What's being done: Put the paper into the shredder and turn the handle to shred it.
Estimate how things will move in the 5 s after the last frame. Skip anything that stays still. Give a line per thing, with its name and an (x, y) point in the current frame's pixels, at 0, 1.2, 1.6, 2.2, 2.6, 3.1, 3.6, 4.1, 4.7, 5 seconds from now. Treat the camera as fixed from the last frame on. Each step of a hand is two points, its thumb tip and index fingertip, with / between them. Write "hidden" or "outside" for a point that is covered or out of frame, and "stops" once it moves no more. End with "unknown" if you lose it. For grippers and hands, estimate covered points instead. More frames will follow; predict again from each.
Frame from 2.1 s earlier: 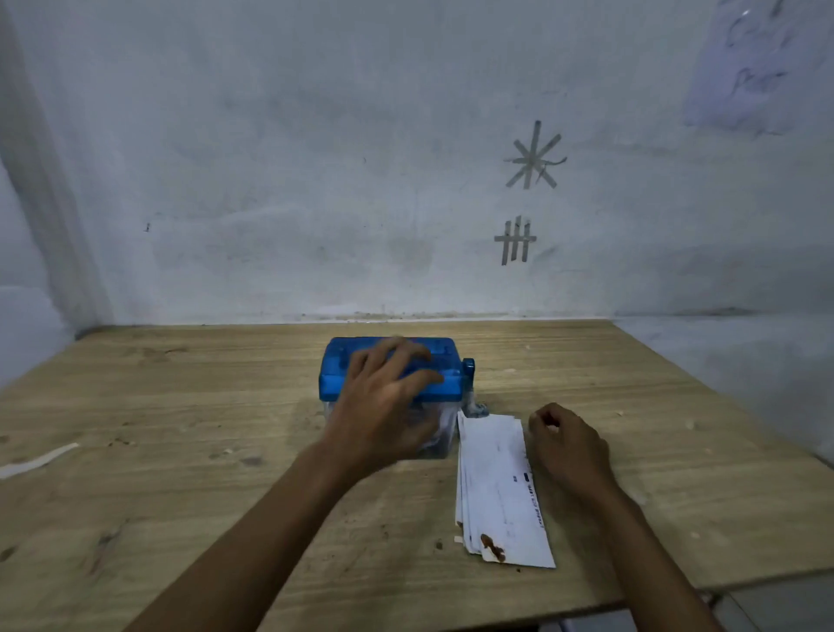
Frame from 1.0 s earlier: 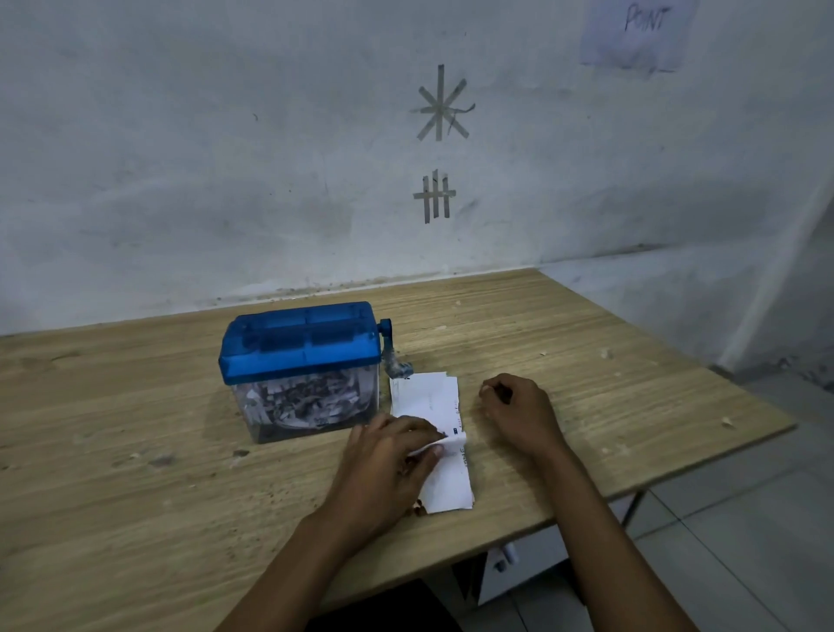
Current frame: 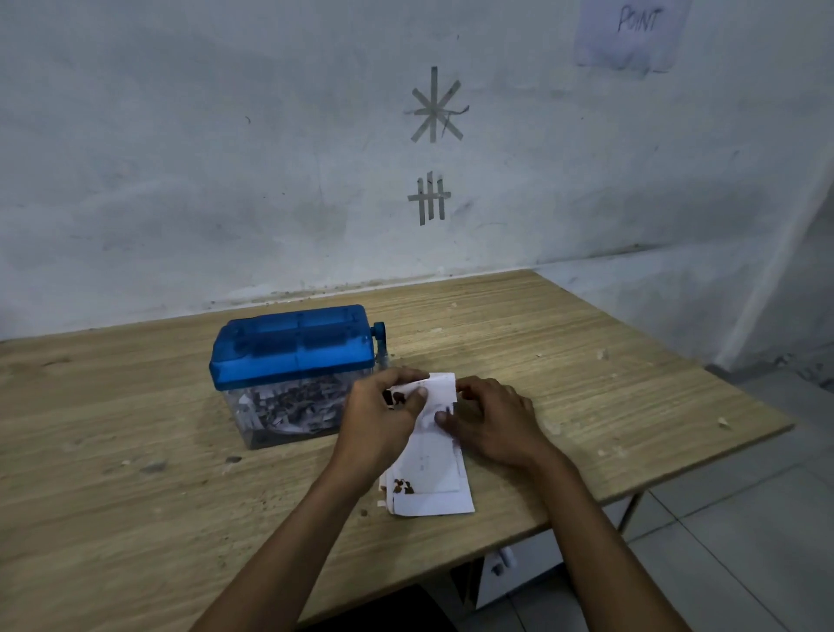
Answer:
white paper slip with stained corner: (426, 397) (419, 299) (427, 310) (437, 318) (417, 315) (378, 286) (299, 301) (305, 307) (306, 315) (310, 312)
left hand: (421, 388)/(423, 371) (405, 249)/(408, 232) (417, 275)/(421, 264) (417, 273)/(422, 260) (405, 289)/(405, 272) (375, 314)/(325, 259) (286, 309)/(268, 263) (294, 321)/(274, 286) (293, 321)/(265, 296) (291, 323)/(265, 296)
right hand: (437, 418)/(451, 391) (443, 424)/(457, 397) (452, 424)/(450, 393) (460, 441)/(424, 403) (436, 374)/(417, 362) (399, 267)/(393, 257) (370, 320)/(385, 344) (360, 323)/(381, 356) (356, 324)/(391, 335) (361, 312)/(378, 332)

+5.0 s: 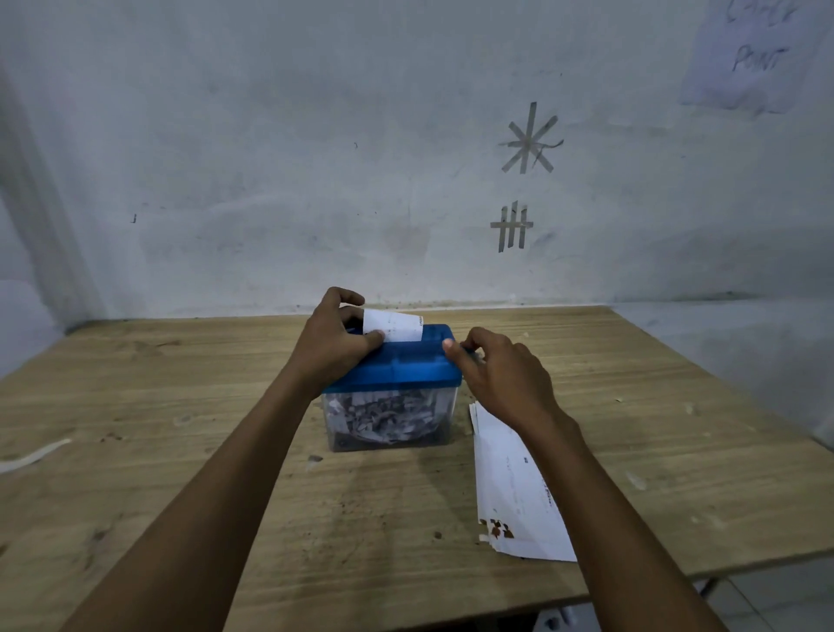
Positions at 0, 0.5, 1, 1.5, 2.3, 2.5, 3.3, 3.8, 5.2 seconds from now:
white paper slip with stained corner: (394, 326) (393, 328) (395, 327) (393, 327) (408, 305) (407, 317) (407, 303) (409, 312) (415, 330)
left hand: (382, 336)/(361, 307) (420, 346)/(369, 299) (422, 355)/(372, 301) (433, 361)/(363, 305) (429, 366)/(376, 303) (426, 364)/(375, 303) (430, 362)/(379, 330) (426, 365)/(378, 332) (430, 363)/(388, 330)
right hand: (453, 333)/(464, 354) (459, 320)/(462, 342) (453, 312)/(461, 328) (469, 380)/(461, 402) (468, 278)/(467, 323) (457, 307)/(454, 331) (485, 401)/(481, 374) (464, 295)/(458, 308) (465, 290)/(464, 319)

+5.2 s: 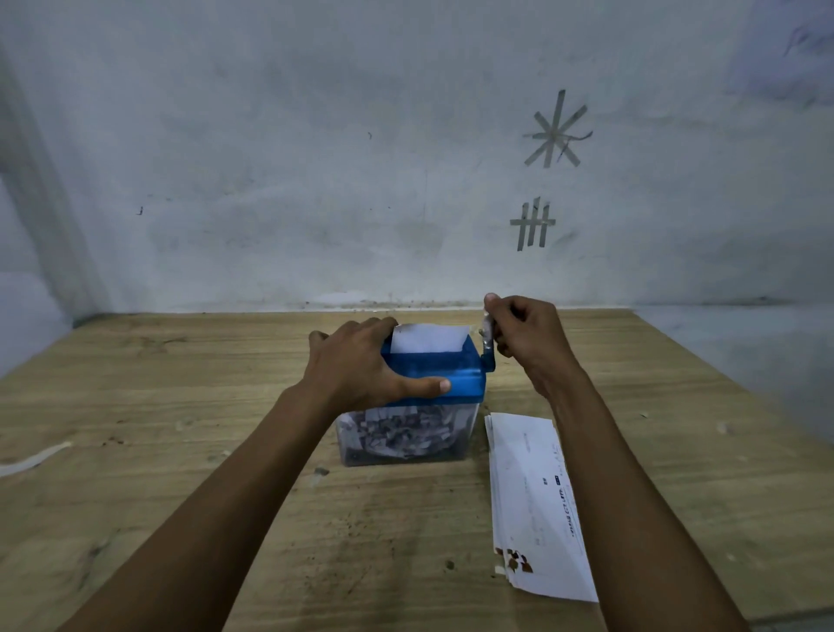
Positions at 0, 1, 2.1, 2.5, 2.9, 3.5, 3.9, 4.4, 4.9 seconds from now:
printed paper slip with stained corner: (538, 506) (538, 506) (538, 506) (538, 506) (538, 506) (537, 487) (539, 484) (537, 487) (552, 465)
left hand: (446, 379)/(400, 338) (448, 377)/(407, 337) (447, 375)/(404, 331) (441, 379)/(404, 333) (435, 374)/(409, 315) (559, 566)/(561, 500) (514, 522)/(549, 498) (557, 547)/(554, 498) (547, 469)/(550, 481)
right hand: (484, 298)/(482, 329) (507, 380)/(501, 386) (500, 387)/(490, 430) (504, 464)/(559, 464) (499, 466)/(549, 450) (635, 444)/(617, 444) (612, 450)/(598, 454) (606, 449)/(592, 457) (606, 450)/(591, 458)

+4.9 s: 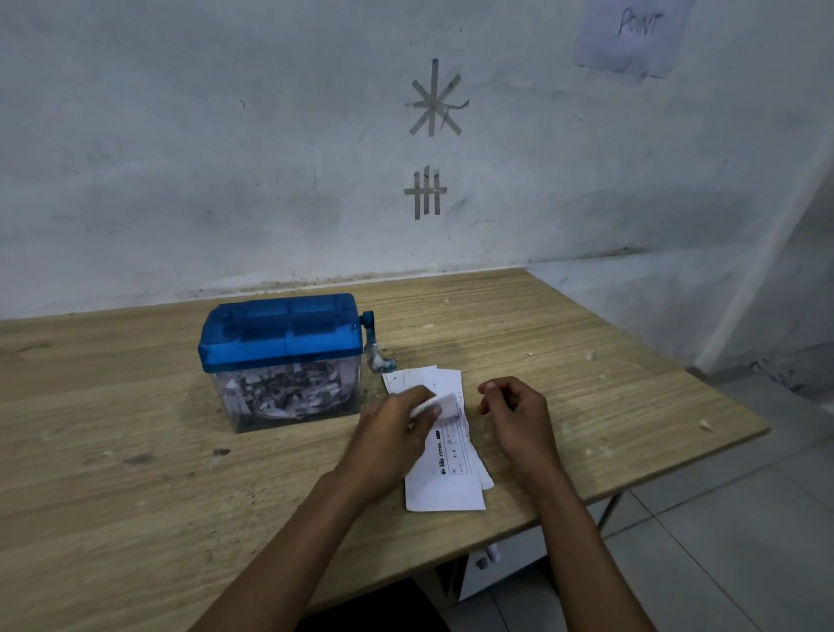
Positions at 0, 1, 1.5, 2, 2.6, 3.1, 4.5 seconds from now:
printed paper slip with stained corner: (437, 401) (325, 284) (293, 276) (271, 279) (273, 292) (274, 295) (283, 282)
left hand: (438, 409)/(441, 419) (298, 233)/(253, 221) (272, 280)/(219, 246) (259, 289)/(219, 261) (262, 302)/(225, 278) (293, 307)/(233, 271) (326, 336)/(263, 278)
right hand: (490, 385)/(479, 394) (355, 329)/(357, 305) (334, 269)/(333, 272) (346, 311)/(369, 354) (349, 304)/(362, 320) (368, 306)/(362, 311) (369, 320)/(368, 337)

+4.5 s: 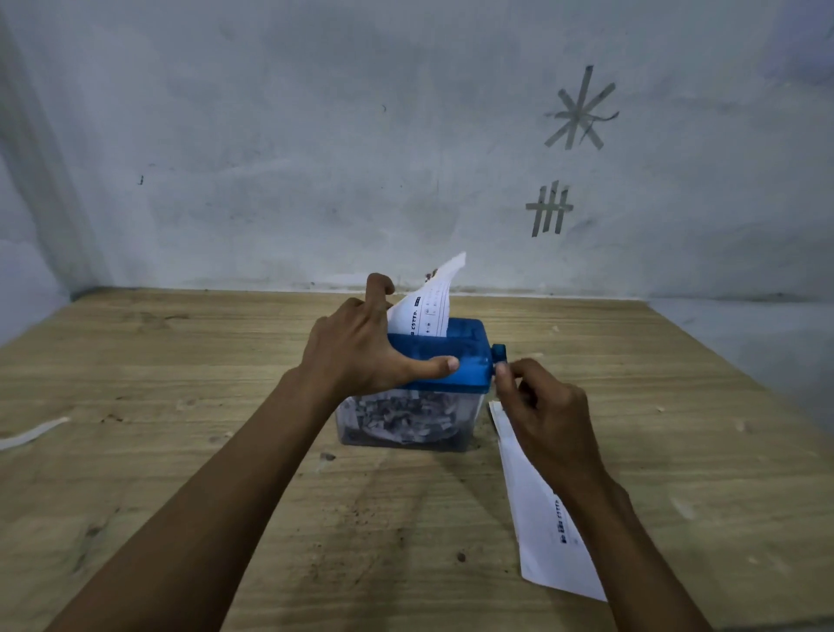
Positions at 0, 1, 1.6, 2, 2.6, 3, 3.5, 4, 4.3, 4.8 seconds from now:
printed paper slip with stained corner: (426, 304) (412, 302) (421, 296) (419, 311) (419, 318) (426, 333) (422, 332) (433, 335) (437, 334) hidden
left hand: (456, 365)/(392, 290) (460, 360)/(368, 301) (456, 367)/(388, 307) (460, 363)/(388, 299) (463, 357)/(397, 322) (458, 364)/(408, 324) stops
right hand: (506, 356)/(497, 373) (503, 367)/(490, 398) (511, 326)/(510, 348) (482, 328)/(479, 345) (511, 378)/(504, 406) (521, 310)/(509, 333) (483, 331)/(481, 343) (519, 368)/(517, 406) (516, 372)/(509, 358) (516, 278)/(509, 320)

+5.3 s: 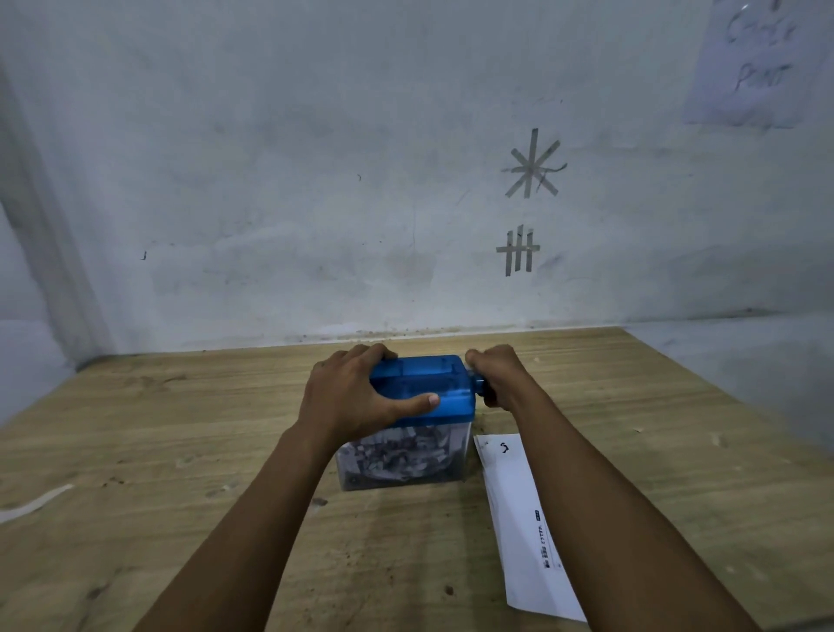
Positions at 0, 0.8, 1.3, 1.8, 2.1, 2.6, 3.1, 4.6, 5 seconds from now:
white printed paper slip: (525, 526) (525, 526) (525, 526) (525, 526) (543, 533) (549, 522) (557, 468) (389, 334) (392, 343)
left hand: (435, 394)/(397, 361) (434, 400)/(398, 363) (438, 400)/(399, 363) (451, 414)/(434, 375) (552, 614)/(543, 530) (548, 555)/(548, 559) (548, 469)/(545, 484) (392, 341)/(383, 319) (394, 356)/(386, 332)
right hand: (472, 361)/(477, 368) (511, 316)/(495, 357) (486, 400)/(481, 409) (548, 389)/(529, 422) (596, 406)/(569, 444) (603, 409)/(576, 449) (603, 410)/(577, 452) (457, 364)/(462, 396) (456, 367)/(461, 388)

